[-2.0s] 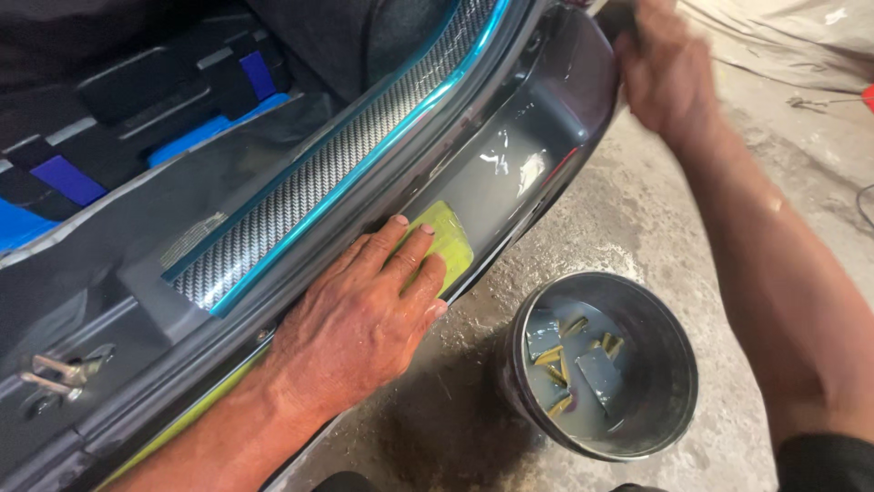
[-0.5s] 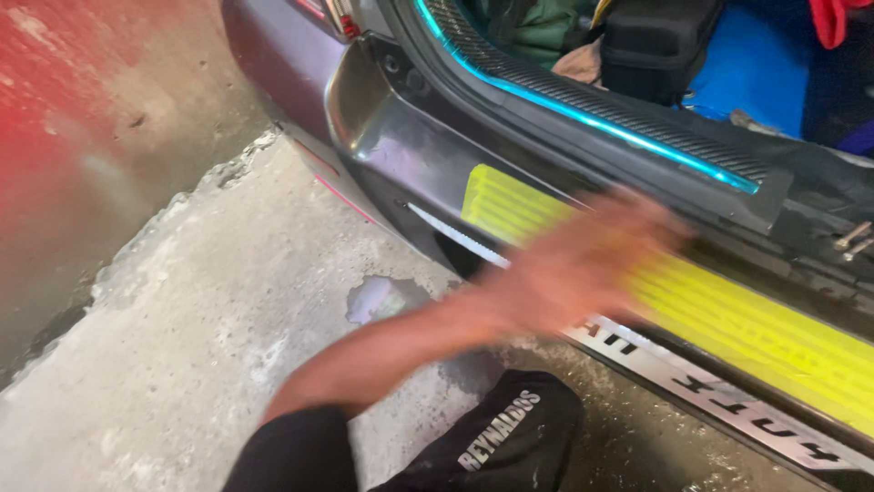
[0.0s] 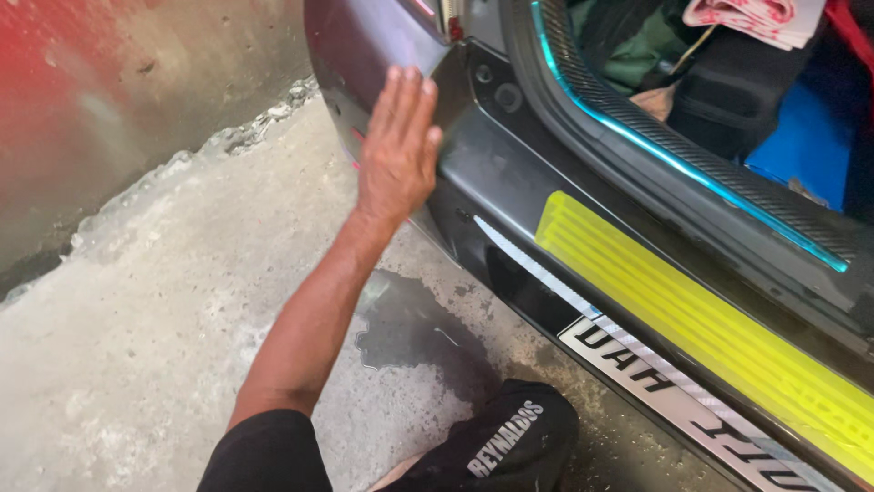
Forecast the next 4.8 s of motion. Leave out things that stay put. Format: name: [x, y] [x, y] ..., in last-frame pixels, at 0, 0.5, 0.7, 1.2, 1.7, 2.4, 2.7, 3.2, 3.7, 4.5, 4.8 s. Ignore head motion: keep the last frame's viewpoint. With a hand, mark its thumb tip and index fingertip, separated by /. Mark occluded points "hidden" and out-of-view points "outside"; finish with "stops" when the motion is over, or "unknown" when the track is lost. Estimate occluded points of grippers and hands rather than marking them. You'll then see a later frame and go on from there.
gray sandpaper-wrapped yellow sanding pad: hidden hidden [594, 360] [349, 150] [398, 134] [410, 132] [416, 131] [423, 111] [430, 94] hidden hidden
left hand: [437, 126]/[426, 79] [472, 229]/[463, 187] [540, 352]/[530, 261] [370, 131]/[374, 106] [398, 173]/[405, 146] [410, 149]/[416, 114] [436, 150]/[448, 113] [423, 145]/[429, 108] [414, 134]/[431, 108] [389, 115]/[402, 97] unknown

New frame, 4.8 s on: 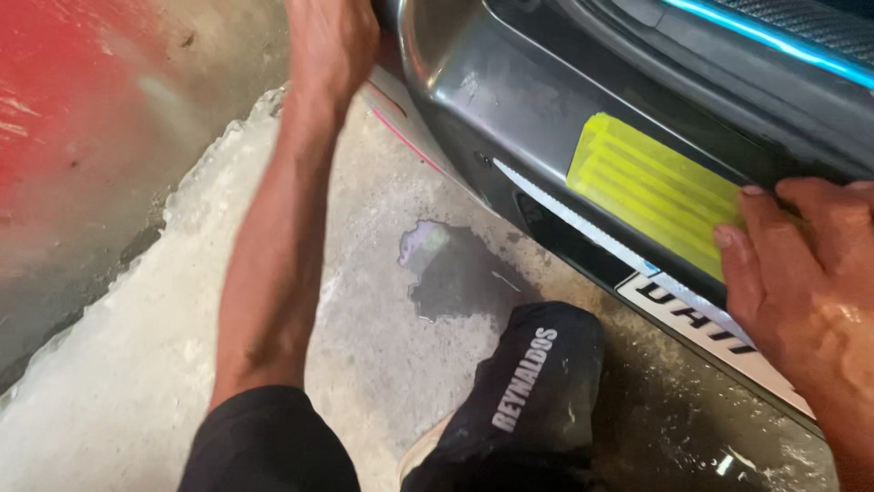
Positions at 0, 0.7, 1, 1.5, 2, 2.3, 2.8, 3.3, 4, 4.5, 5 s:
gray sandpaper-wrapped yellow sanding pad: hidden hidden [404, 52] hidden hidden hidden [393, 45] [456, 81] [450, 94] [533, 130] [546, 75]
right hand: [731, 237]/[757, 208] [765, 237]/[789, 211] [770, 228]/[790, 197] [780, 218]/[803, 196] [795, 214]/[812, 187] [808, 219]/[823, 195] [797, 225]/[810, 205] [810, 231]/[828, 208] [804, 237]/[824, 219] [758, 226]/[776, 206] [732, 221]/[755, 190]

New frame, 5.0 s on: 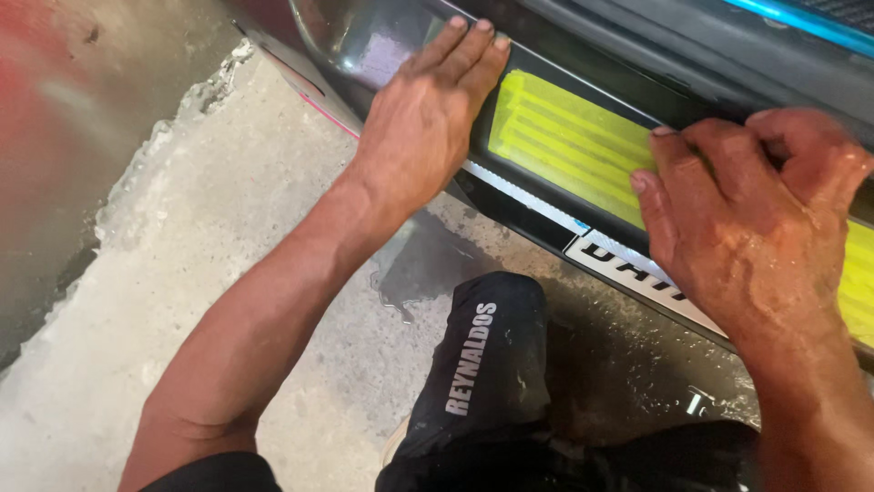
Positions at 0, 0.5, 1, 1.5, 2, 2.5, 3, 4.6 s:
gray sandpaper-wrapped yellow sanding pad: [463, 37] [472, 28] [474, 25] [467, 55] [425, 38] [387, 24] [325, 4] hidden
left hand: [443, 115]/[489, 60] [419, 80]/[458, 38] [468, 61]/[513, 37] [414, 87]/[458, 45] [396, 84]/[444, 47] [358, 74]/[388, 33] [337, 49]/outside unknown
right hand: [654, 170]/[670, 136] [643, 167]/[662, 140] [647, 172]/[666, 146] [640, 168]/[664, 144] [645, 167]/[665, 138] [637, 171]/[657, 136] [634, 178]/[653, 139] [640, 178]/[662, 135]

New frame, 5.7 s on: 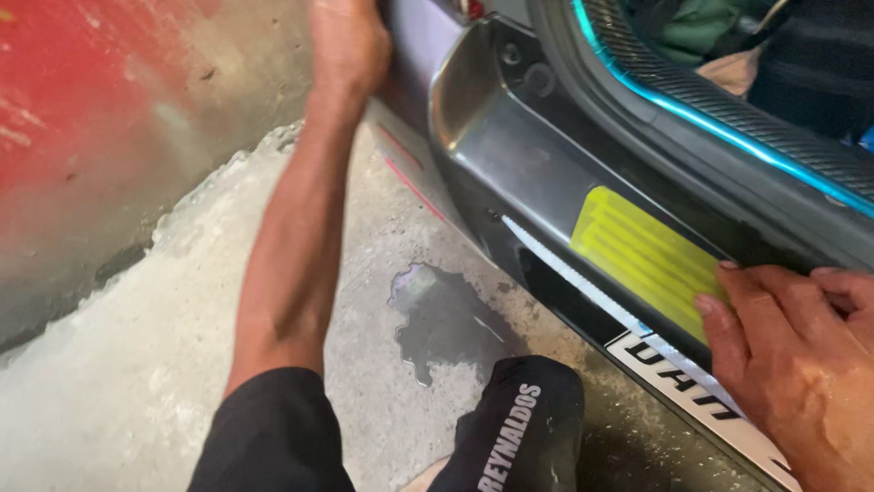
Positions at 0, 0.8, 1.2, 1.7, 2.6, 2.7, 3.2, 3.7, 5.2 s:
gray sandpaper-wrapped yellow sanding pad: hidden hidden hidden hidden hidden [388, 79] [421, 125] [442, 137] [487, 141]
right hand: [709, 307]/[729, 279] [736, 297]/[750, 280] [774, 295]/[783, 279] [802, 279]/[809, 265] [851, 297]/[855, 290] [841, 299]/[849, 291] [840, 304]/[844, 296] [848, 308]/[853, 292] [873, 340]/outside

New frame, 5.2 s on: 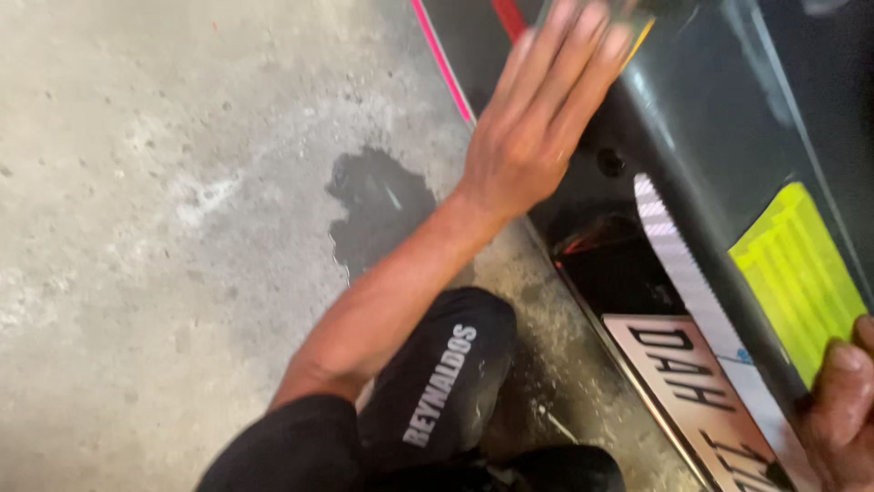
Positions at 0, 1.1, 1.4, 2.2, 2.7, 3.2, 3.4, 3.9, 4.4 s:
gray sandpaper-wrapped yellow sanding pad: [601, 29] [594, 44] [588, 66] [628, 125] [693, 37] [630, 69] [680, 12] [660, 153] [742, 135]
left hand: [553, 138]/[581, 92] [547, 138]/[590, 96] [558, 131]/[616, 79] [581, 143]/[649, 100] [614, 97]/[692, 50] [605, 54]/[685, 40] [609, 64]/[663, 20] [629, 148]/[704, 149] [678, 150]/[737, 153]
right hand: [836, 369]/[848, 351] [834, 357]/[851, 344] [820, 354]/[836, 343] [783, 329]/[803, 318] [789, 331]/[818, 322] [789, 333]/[829, 314] [787, 331]/[830, 312] [768, 319]/[814, 308] [767, 314]/[802, 312]

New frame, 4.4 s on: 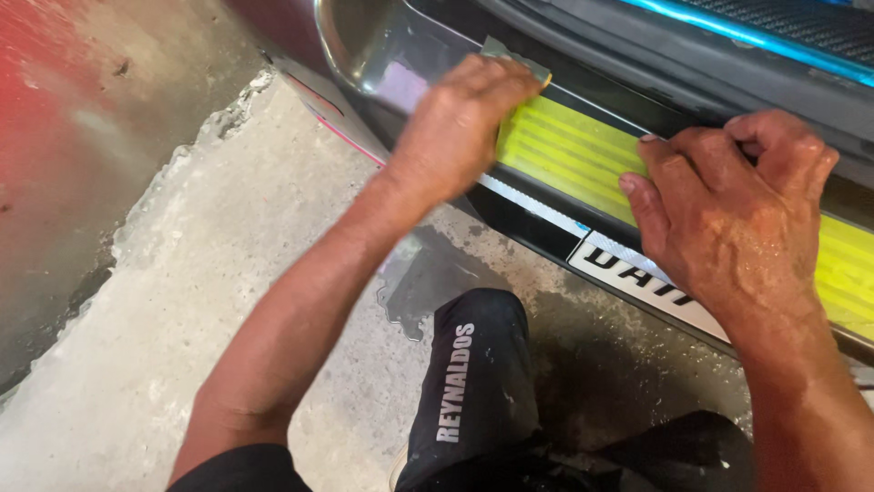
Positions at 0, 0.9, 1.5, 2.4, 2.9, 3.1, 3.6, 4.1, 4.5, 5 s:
gray sandpaper-wrapped yellow sanding pad: [516, 67] [477, 79] [488, 159] [406, 139] [572, 345] [632, 403] outside outside outside outside
left hand: [487, 104]/[522, 81] [449, 139]/[496, 93] [480, 201]/[490, 157] [417, 178]/[416, 141] [579, 348]/[596, 317] [698, 489]/[708, 433] [759, 380]/[863, 358] [586, 276]/[603, 197] outside outside
right hand: [637, 179]/[660, 160] [642, 173]/[664, 146] [659, 173]/[671, 149] [641, 181]/[652, 172] [581, 409]/[670, 327] [679, 451]/[720, 360] outside outside outside outside

